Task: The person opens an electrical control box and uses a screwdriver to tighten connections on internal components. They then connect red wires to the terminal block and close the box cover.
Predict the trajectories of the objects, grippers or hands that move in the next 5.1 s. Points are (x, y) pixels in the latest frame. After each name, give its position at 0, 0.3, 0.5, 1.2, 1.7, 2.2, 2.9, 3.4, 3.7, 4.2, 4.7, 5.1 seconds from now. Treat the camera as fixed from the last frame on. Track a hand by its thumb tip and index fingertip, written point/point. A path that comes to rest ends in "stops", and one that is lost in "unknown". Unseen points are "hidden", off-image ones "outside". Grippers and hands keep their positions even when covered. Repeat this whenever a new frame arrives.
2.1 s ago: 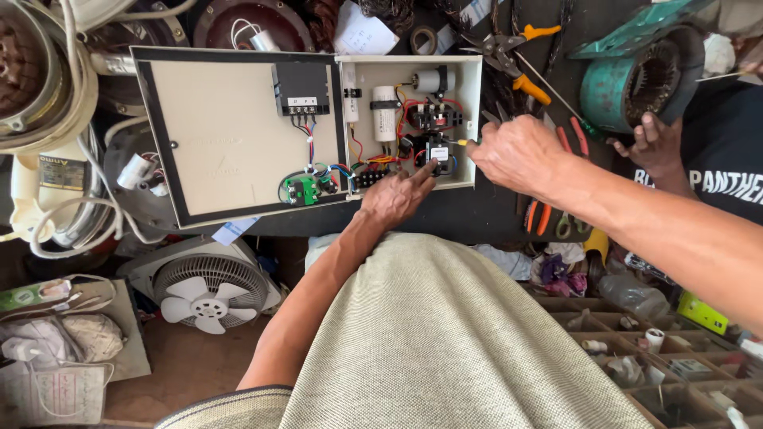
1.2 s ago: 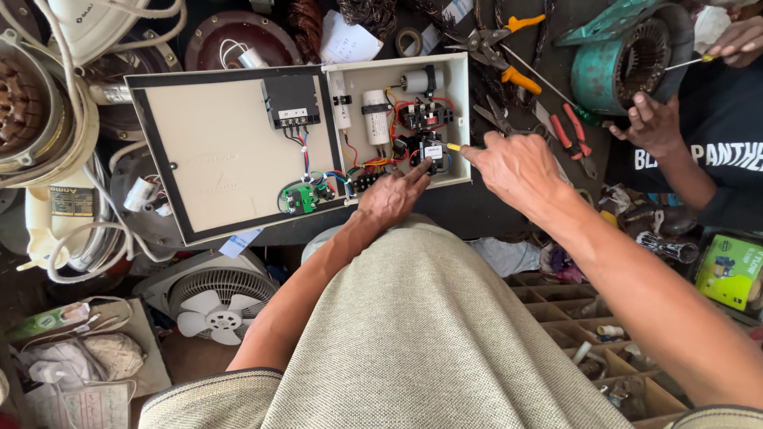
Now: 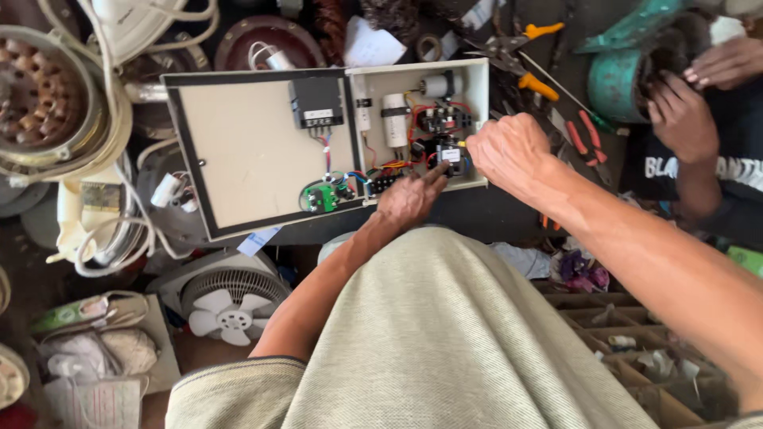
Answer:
green-handled screwdriver with yellow sleeve: (463, 144) (500, 172) (485, 185) hidden hidden hidden (470, 174) (482, 177) (479, 176) (469, 171) stops
right hand: (482, 151)/(488, 153) (529, 188)/(518, 179) (516, 206)/(504, 195) (484, 186)/(494, 188) (481, 185)/(495, 186) (484, 194)/(497, 193) (502, 191)/(508, 195) (516, 196)/(509, 188) (511, 194)/(509, 192) (491, 189)/(506, 184) (491, 198)/(498, 190) (493, 193)/(495, 189)

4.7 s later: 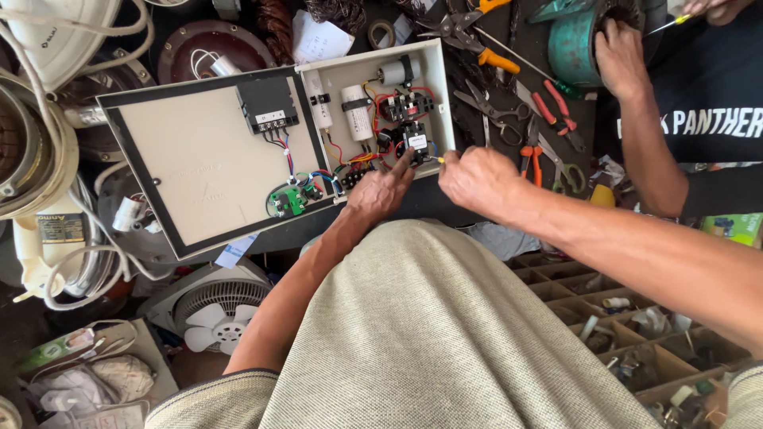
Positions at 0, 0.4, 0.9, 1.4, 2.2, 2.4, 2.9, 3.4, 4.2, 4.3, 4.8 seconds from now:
green-handled screwdriver with yellow sleeve: (441, 160) (443, 156) (469, 170) (506, 163) (511, 146) stops
cream hinged control box cover: (215, 160) (215, 160) (215, 160) (215, 160) (268, 161) (293, 148) (308, 131) (302, 139) (340, 148) (338, 156) (332, 165)
left hand: (399, 183)/(407, 168) (400, 182)/(405, 170) (402, 187)/(411, 173) (299, 228)/(302, 220) (282, 246)/(278, 237) (331, 236)/(322, 233) (345, 224)/(340, 224) (343, 232)/(338, 232) (369, 244)/(321, 187) (371, 243)/(319, 188) (362, 245)/(318, 195)
right hand: (459, 179)/(465, 170) (460, 174)/(461, 169) (493, 196)/(483, 173) (505, 189)/(507, 174) (468, 175)/(471, 167) (473, 175)/(473, 167) (484, 203)/(477, 176) (484, 152)/(485, 147) (379, 34)/(366, 26) outside outside

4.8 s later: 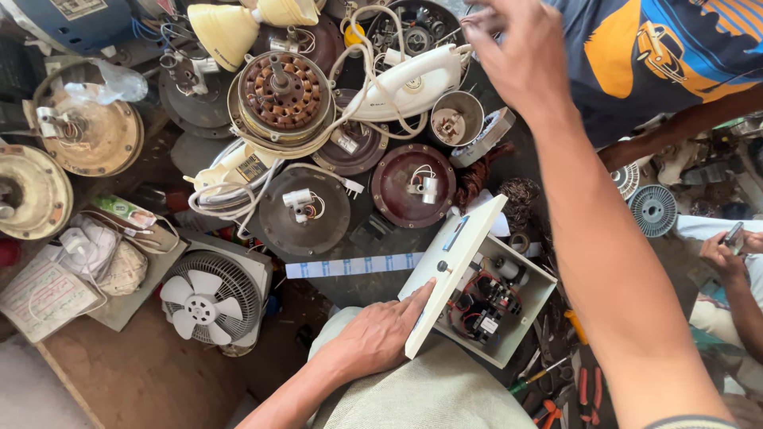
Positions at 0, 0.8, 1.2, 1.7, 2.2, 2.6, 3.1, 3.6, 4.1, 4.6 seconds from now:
cream hinged control box cover: (453, 272) (442, 218) (434, 220) (422, 227) (424, 227) (433, 240) (437, 252) (493, 290) (477, 281) (477, 281)
left hand: (412, 334)/(424, 276) (407, 322)/(408, 311) (406, 331)/(406, 322) (411, 334)/(408, 324) (424, 334)/(422, 329) (432, 345)/(435, 335) (436, 349)/(450, 315) (467, 366)/(519, 339) (454, 359)/(492, 328) (427, 349)/(454, 315)
right hand: (474, 31)/(477, 13) outside outside outside outside outside/(531, 420) (493, 422)/(505, 400) (545, 414)/(549, 391) (534, 409)/(548, 386) (536, 341)/(543, 335)

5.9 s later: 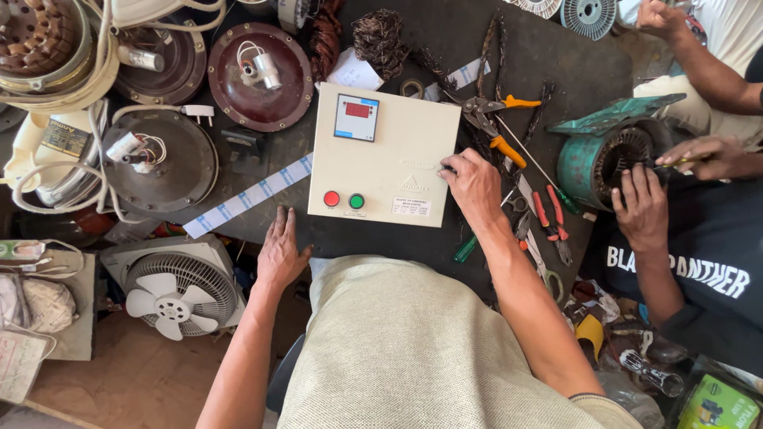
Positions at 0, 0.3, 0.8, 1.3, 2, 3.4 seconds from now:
left hand: (310, 249)/(288, 209) (310, 250)/(290, 210) (315, 252)/(290, 214) (313, 249)/(292, 213) (282, 208)/(273, 170) outside
right hand: (439, 173)/(444, 163) (438, 173)/(446, 164) (444, 177)/(434, 163) (425, 162)/(441, 164) (434, 157)/(449, 146) (436, 141)/(450, 145)

